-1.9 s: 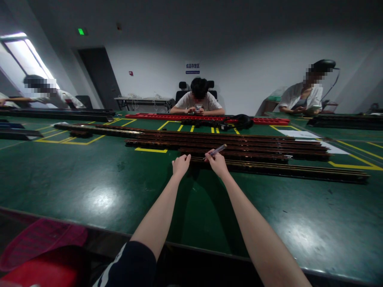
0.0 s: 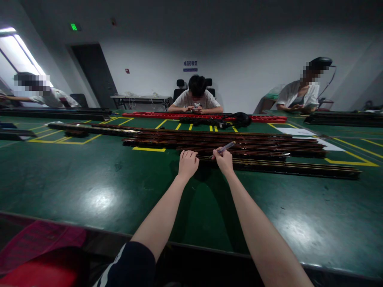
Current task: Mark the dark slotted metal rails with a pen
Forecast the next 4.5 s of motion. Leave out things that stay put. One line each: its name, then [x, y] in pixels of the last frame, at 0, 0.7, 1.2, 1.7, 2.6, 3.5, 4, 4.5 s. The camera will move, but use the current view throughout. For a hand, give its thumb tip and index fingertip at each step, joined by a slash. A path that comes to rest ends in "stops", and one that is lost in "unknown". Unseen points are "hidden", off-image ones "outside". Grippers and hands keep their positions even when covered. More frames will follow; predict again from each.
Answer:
left hand: [195, 157]/[199, 154] [201, 163]/[201, 157] [199, 163]/[199, 157] [199, 162]/[198, 157] [196, 161]/[201, 156] [193, 162]/[201, 155] [200, 163]/[202, 155] [202, 163]/[202, 156]

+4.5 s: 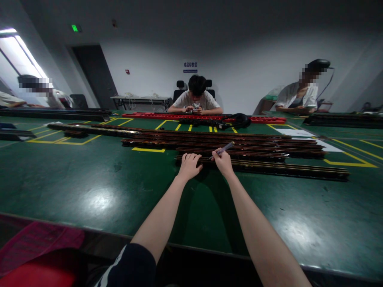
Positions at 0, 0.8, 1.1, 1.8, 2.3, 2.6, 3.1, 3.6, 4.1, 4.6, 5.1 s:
bundle of dark slotted metal rails: [253, 167] [251, 167] [250, 167] [249, 167] [247, 167] [246, 166] [243, 166] stops

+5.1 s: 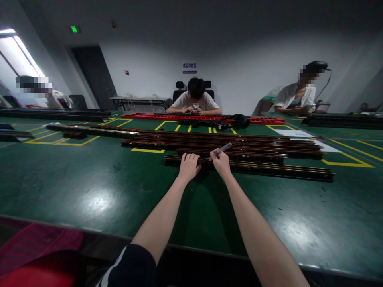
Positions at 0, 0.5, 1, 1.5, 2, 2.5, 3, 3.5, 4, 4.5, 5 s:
bundle of dark slotted metal rails: [240, 167] [239, 167] [237, 166] [232, 166] [232, 166] [232, 166] [231, 166] [232, 167] [233, 166] [232, 166] [230, 166]

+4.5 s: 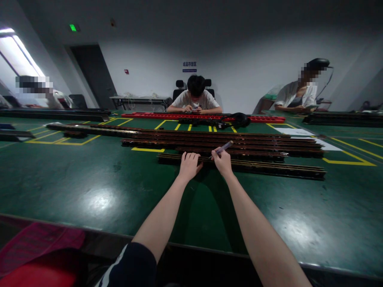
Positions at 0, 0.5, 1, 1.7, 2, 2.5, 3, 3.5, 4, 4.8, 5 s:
bundle of dark slotted metal rails: [233, 165] [230, 165] [228, 164] [224, 164] [224, 164] [224, 164] [223, 164] [223, 164] [223, 164] [219, 164] [218, 164]
left hand: [201, 162]/[200, 157] [199, 162]/[198, 157] [198, 161]/[197, 157] [194, 161]/[198, 156] [194, 161]/[198, 156] [193, 161]/[199, 157] [200, 163]/[201, 156] [202, 163]/[201, 157] [202, 162]/[201, 157] [198, 161]/[198, 156] [198, 161]/[199, 156]

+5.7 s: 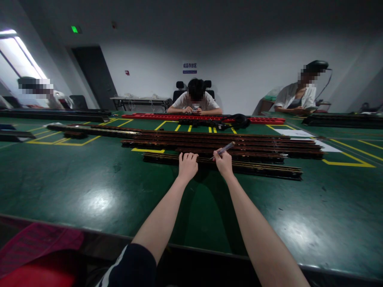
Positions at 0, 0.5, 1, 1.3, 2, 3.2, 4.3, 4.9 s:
left hand: [195, 162]/[199, 157] [195, 161]/[199, 156] [202, 163]/[201, 155] [202, 164]/[201, 157] [202, 164]/[200, 158] [200, 164]/[198, 158] stops

